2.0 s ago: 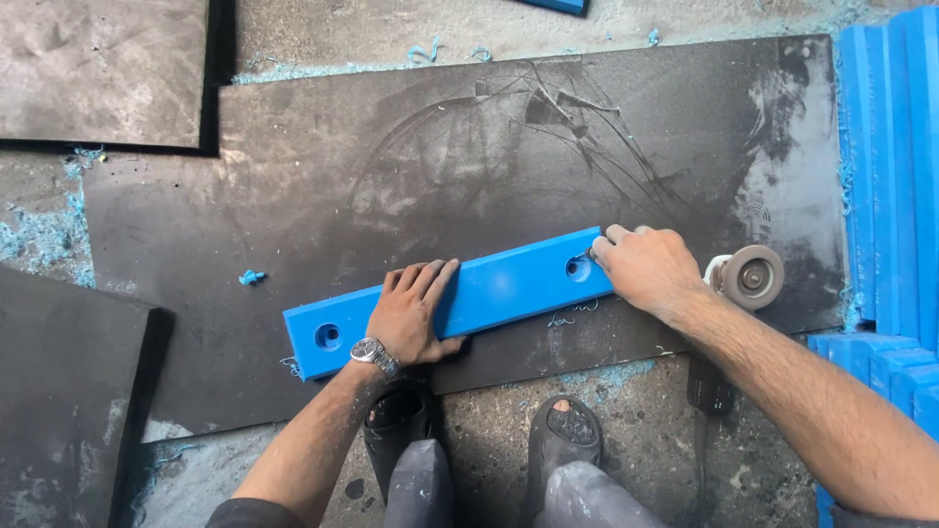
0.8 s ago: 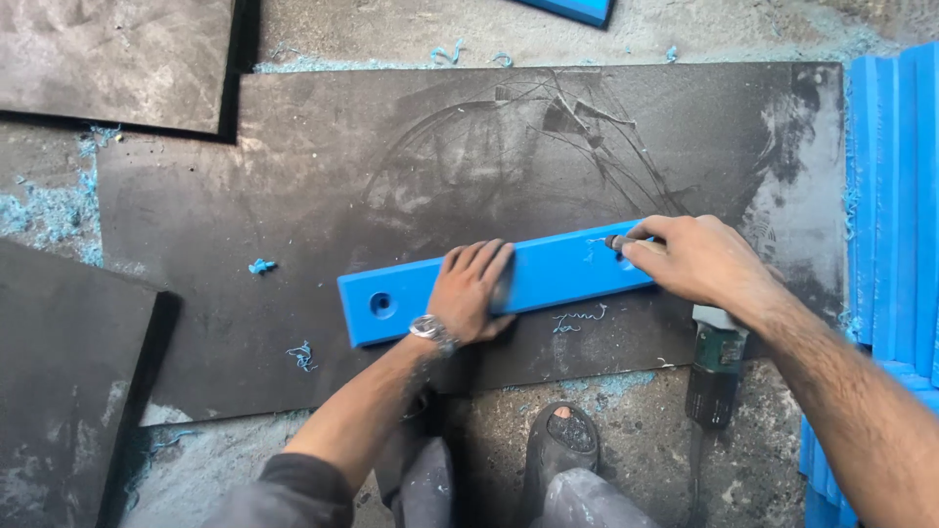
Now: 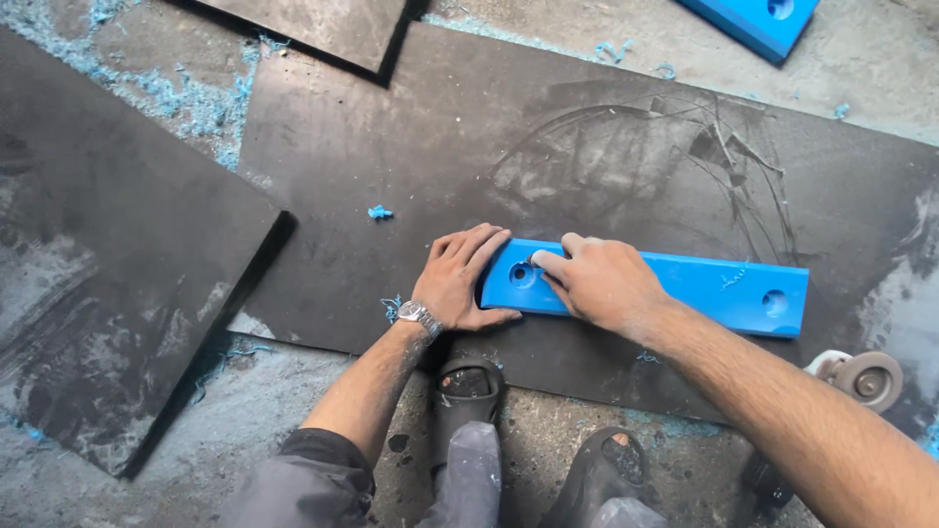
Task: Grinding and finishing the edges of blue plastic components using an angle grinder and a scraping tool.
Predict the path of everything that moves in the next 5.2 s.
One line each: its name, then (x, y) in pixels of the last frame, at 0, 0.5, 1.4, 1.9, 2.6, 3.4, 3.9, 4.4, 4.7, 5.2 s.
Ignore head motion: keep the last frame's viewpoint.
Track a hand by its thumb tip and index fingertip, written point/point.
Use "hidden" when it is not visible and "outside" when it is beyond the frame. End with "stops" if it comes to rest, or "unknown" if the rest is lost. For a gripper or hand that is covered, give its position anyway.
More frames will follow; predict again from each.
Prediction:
blue plastic plate with two holes: (643, 287) (628, 290) (629, 289) (640, 290) (671, 268) (697, 281) (698, 297) outside stops
hand deburring scraper: (540, 264) (538, 266) (606, 365) (642, 419) (604, 391) (657, 372) (703, 345) (840, 204) (654, 389) (859, 434)
left hand: (512, 312)/(503, 227) (510, 318)/(498, 234) (508, 314)/(498, 232) (503, 313)/(508, 231) (524, 264)/(518, 254) (546, 290)/(542, 235) (549, 327)/(593, 236) (682, 16)/outside (636, 298)/(642, 273) outside
right hand: (550, 283)/(540, 261) (544, 282)/(553, 272) (524, 267)/(542, 267) (639, 430)/(654, 413) (590, 397)/(599, 395) (635, 365)/(633, 377) (714, 303)/(707, 308) (840, 169)/(801, 154) (659, 366)/(647, 358) outside

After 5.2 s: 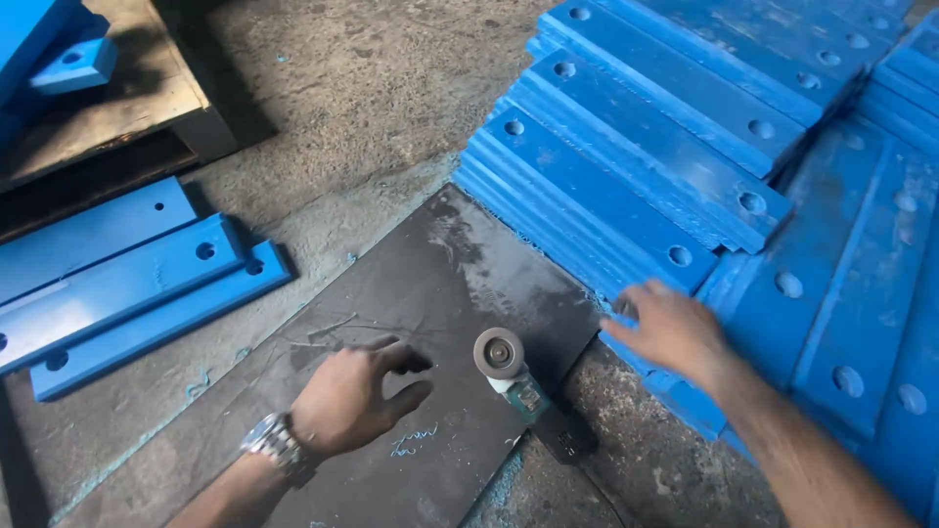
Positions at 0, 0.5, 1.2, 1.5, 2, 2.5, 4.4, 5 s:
blue plastic plate with two holes: (597, 192) (588, 203) (488, 280) outside outside outside outside outside
hand deburring scraper: (556, 376) (654, 252) (569, 307) (448, 517) (477, 475) (467, 456) (487, 472) (487, 472)
left hand: (423, 394)/(422, 366) (417, 407)/(412, 389) (323, 468)/(334, 417) outside/(315, 517) outside outside unknown
right hand: (605, 329)/(627, 302) (629, 287)/(682, 237) (540, 367)/(557, 308) outside/(436, 497) (448, 482)/(460, 472) (461, 466)/(461, 436) unknown

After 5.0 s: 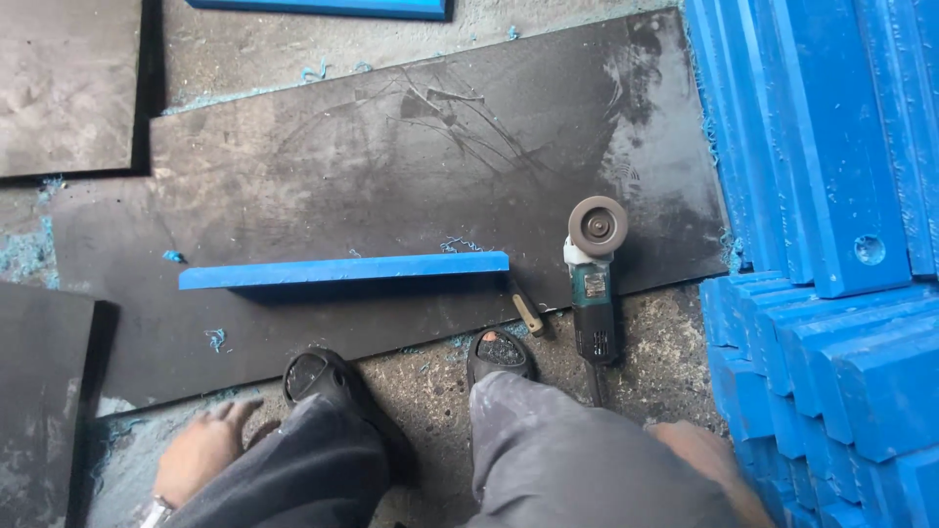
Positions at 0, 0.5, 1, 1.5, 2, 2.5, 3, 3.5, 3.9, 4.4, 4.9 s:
blue plastic plate with two holes: (346, 271) (346, 271) (346, 271) (345, 288) (413, 275) (451, 270) stops
angle grinder: (593, 279) (593, 279) (593, 279) (595, 288) (625, 295) (632, 310) (635, 310) (594, 317) (543, 312) (490, 317) (624, 314)
left hand: (284, 422)/(267, 395) (313, 361)/(301, 334) (291, 333)/(282, 301) (319, 308)/(307, 269) (380, 282)/(376, 253) (343, 295)/(339, 264) (329, 303)/(322, 280) stops
right hand: (665, 476)/(673, 468) outside (644, 498)/(652, 491) (575, 314)/(622, 289) (609, 317)/(612, 297) (623, 330)/(620, 289) (610, 320)/(625, 305) (568, 332)/(590, 305) (518, 341)/(539, 307) (473, 345)/(498, 304) (596, 319)/(610, 304)

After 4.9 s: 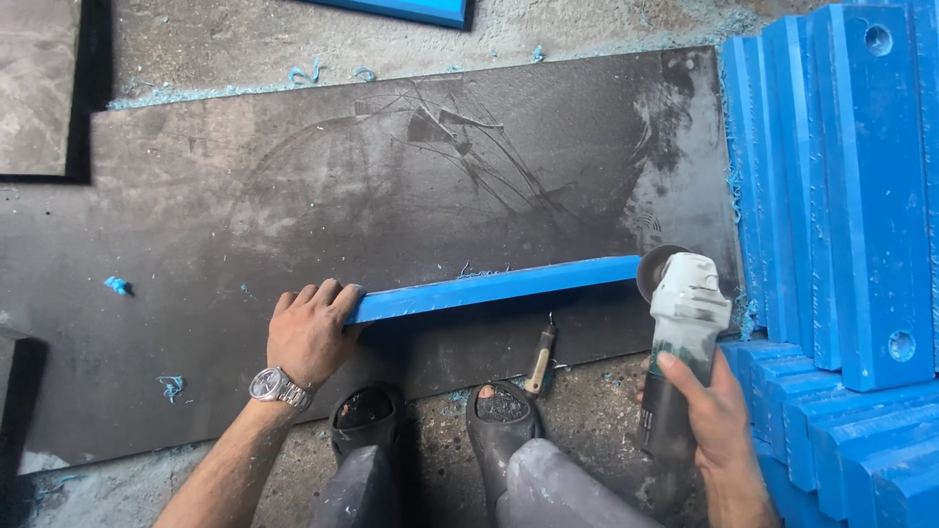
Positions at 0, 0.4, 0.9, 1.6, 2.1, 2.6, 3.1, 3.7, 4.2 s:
blue plastic plate with two holes: (484, 289) (479, 291) (487, 280) (508, 280) (507, 274) (505, 275) (506, 273) (508, 276) (547, 263)
angle grinder: (679, 349) (519, 355) (620, 342) (553, 357) (502, 349) (452, 347) (481, 343) (456, 352) (585, 340)
left hand: (359, 322)/(357, 296) (340, 326)/(338, 291) (335, 326)/(324, 302) (339, 324)/(334, 296) (339, 325)/(336, 296) (329, 329)/(326, 300) (327, 330)/(325, 299) (329, 334)/(326, 302) (276, 360)/(262, 315)
right hand: (660, 361)/(667, 339) (521, 396)/(536, 343) (602, 374)/(604, 344) (529, 399)/(536, 360) (482, 400)/(491, 345) (429, 404)/(441, 334) (453, 399)/(463, 339) (426, 408)/(435, 345) (563, 399)/(571, 339)

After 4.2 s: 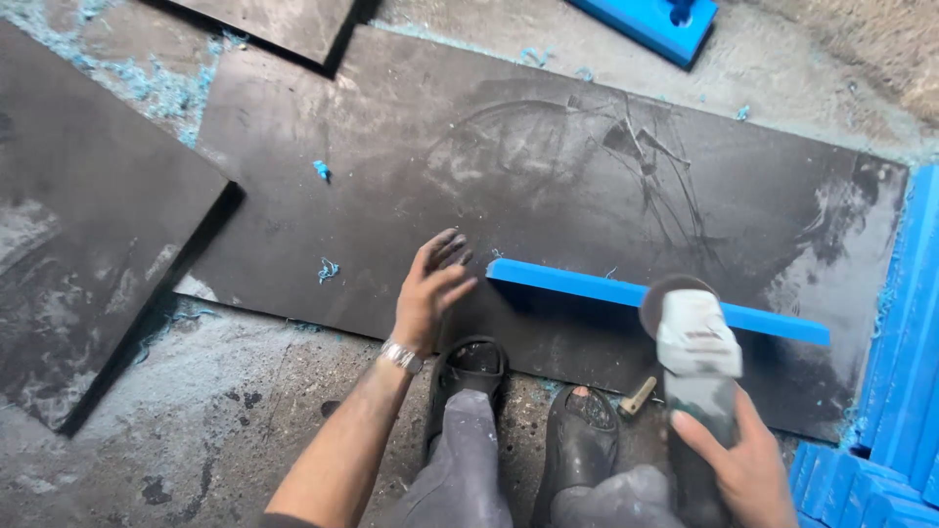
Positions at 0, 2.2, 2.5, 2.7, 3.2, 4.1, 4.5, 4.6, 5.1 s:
angle grinder: (698, 381) hidden hidden hidden (804, 434) (743, 412) (760, 434) (772, 439) (761, 442)

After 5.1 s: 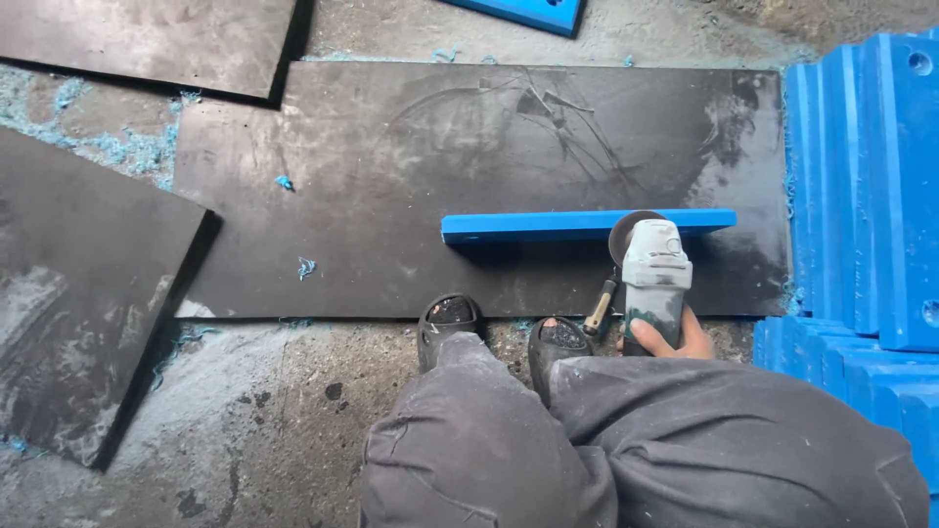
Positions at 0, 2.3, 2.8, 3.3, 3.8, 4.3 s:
blue plastic plate with two holes: (588, 226) outside outside (608, 17) (598, 30) (596, 35)
angle grinder: (654, 290) hidden hidden hidden (715, 222) (720, 220)
left hand: outside/(122, 474) (579, 41)/outside (632, 30)/outside (596, 61)/(618, 3) (602, 75)/(613, 17) (602, 75)/(615, 16)

